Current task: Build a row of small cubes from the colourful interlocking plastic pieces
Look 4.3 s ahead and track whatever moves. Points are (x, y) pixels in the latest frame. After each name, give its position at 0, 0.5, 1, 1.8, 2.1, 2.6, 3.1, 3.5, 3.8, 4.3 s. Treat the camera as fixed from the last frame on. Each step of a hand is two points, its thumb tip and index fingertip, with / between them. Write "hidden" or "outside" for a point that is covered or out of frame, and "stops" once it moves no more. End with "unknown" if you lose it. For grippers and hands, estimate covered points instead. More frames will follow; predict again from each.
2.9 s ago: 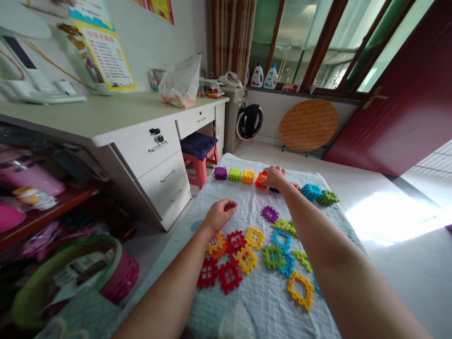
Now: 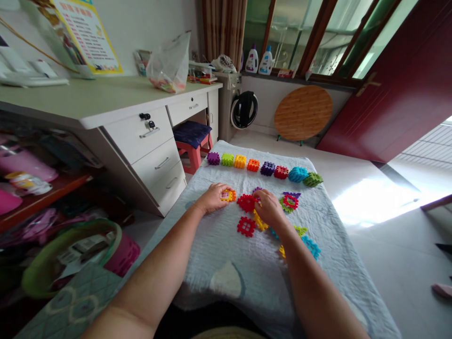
red window piece: (246, 202) (246, 204) (246, 205) (247, 202) (240, 201) (252, 208) (253, 207) (253, 207) (252, 207) (261, 193)
left hand: (228, 203)/(234, 192) (233, 191)/(231, 187) (223, 187)/(226, 185) stops
right hand: (256, 203)/(251, 200) (250, 209)/(248, 200) (254, 208)/(250, 203) (249, 207)/(251, 206) (240, 208)/(240, 194) (256, 201)/(252, 186) (259, 214)/(245, 203) (257, 213)/(244, 204) (256, 216)/(243, 203) (261, 202)/(259, 191)

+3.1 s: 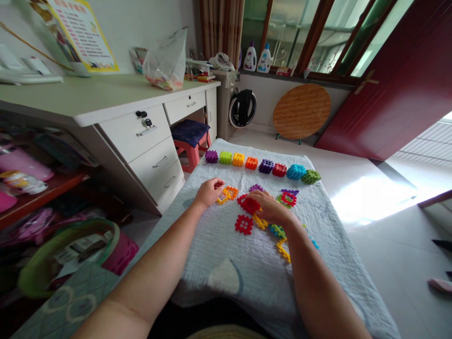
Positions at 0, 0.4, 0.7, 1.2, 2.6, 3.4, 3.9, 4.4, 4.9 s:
red window piece: (251, 204) (251, 204) (250, 204) (259, 190) (281, 165) stops
right hand: (257, 211)/(243, 201) (255, 210)/(242, 202) (254, 213)/(242, 200) (259, 199)/(257, 189) (282, 171)/(281, 165) (251, 223)/(250, 213) (241, 235)/(239, 220) (251, 212)/(244, 209) (256, 199)/(251, 197)

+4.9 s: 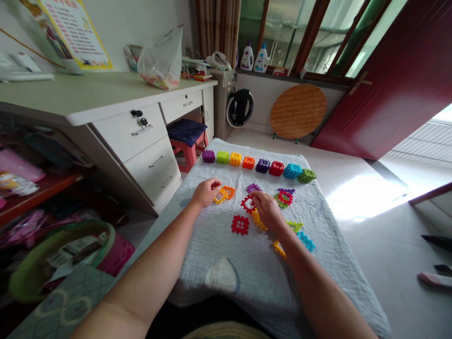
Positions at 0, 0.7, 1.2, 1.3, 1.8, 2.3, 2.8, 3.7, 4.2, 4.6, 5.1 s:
red window piece: (240, 225) (240, 225) (240, 225) (240, 225) (240, 225) (240, 225) (239, 224) (241, 202) stops
red frame piece: (285, 198) (284, 196) (282, 199) (280, 200) (279, 201) (252, 206) (240, 222) (241, 200) stops
right hand: (253, 198)/(248, 197) (288, 205)/(282, 193) (283, 195)/(281, 188) (281, 195)/(280, 189) (276, 206)/(277, 195) (246, 211)/(245, 197) (233, 238)/(236, 217) (238, 208)/(243, 199) stops

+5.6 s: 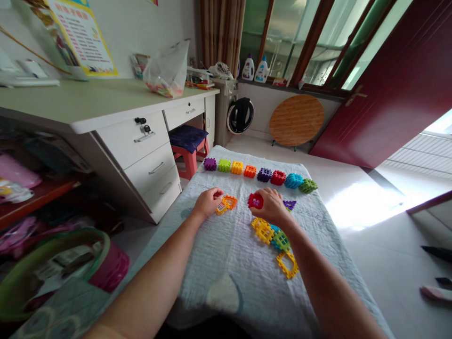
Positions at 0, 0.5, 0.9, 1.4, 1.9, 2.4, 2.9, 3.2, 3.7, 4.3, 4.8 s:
orange window piece: (230, 202) (230, 202) (230, 202) (230, 202) (232, 203) (237, 208) (239, 210) (244, 196) (251, 168) stops
red window piece: (256, 201) (284, 171) (280, 172) stops
red frame piece: (256, 202) (284, 172) (280, 174) hidden hidden hidden hidden hidden hidden hidden hidden
red frame piece: (256, 200) (284, 170) (281, 170) stops
right hand: (253, 207)/(255, 198) (282, 176)/(283, 170) (279, 176)/(280, 170) (246, 199)/(243, 189) (236, 207)/(231, 207) (239, 208)/(236, 202) (235, 216)/(239, 207) (243, 204)/(243, 193) (250, 173)/(252, 166) (252, 171)/(252, 164) (275, 202)/(273, 194)

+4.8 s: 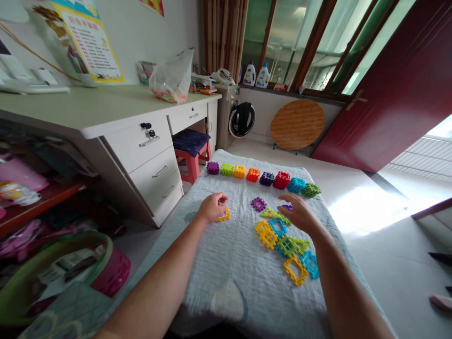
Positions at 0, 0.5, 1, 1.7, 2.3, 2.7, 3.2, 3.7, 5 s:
yellow lattice piece: (223, 214) (223, 214) (223, 214) (223, 214) (226, 210) (225, 213) (226, 201) (225, 214) (244, 238)
yellow window piece: (268, 237) (268, 237) (268, 237) (268, 237) (268, 237) (268, 237) (268, 237) (242, 243) (248, 241)
green window piece: (286, 246) (286, 246) (286, 246) (286, 246) (265, 243) (276, 236) (289, 229) (289, 229) hidden
blue square piece: (310, 264) (310, 264) (310, 264) (294, 256) (293, 239) (292, 231) (301, 229) stops
left hand: (224, 205)/(228, 202) (221, 207)/(228, 202) (221, 207)/(228, 201) (221, 206)/(228, 202) (223, 207)/(227, 201) (224, 218)/(231, 204) (227, 205)/(229, 201) (230, 221)/(231, 205) (245, 250)/(246, 231)
right hand: (278, 207)/(276, 199) (300, 210)/(292, 204) (290, 213)/(289, 203) (288, 266)/(284, 241) (262, 234)/(261, 224) (266, 239)/(258, 229) (253, 242)/(247, 232) (250, 246)/(245, 242) (270, 228)/(265, 227)

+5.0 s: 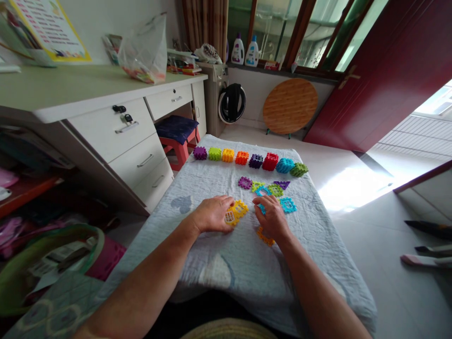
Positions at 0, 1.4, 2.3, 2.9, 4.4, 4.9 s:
yellow lattice piece: (230, 217) (230, 219) (228, 151) stops
yellow window piece: (232, 218) (230, 221) (229, 153) (230, 152) hidden hidden
yellow frame piece: (239, 208) (239, 208) (239, 208) (239, 208) (228, 196) (228, 196)
left hand: (232, 228)/(233, 210) (231, 226)/(227, 215) (224, 156)/(228, 148) (225, 155)/(230, 149) (227, 195)/(230, 185) (271, 254)/(277, 235)
right hand: (256, 206)/(251, 205) (260, 204)/(255, 204) (261, 204)/(257, 203) (261, 203)/(256, 203) (272, 197)/(267, 194) (271, 197)/(267, 194)

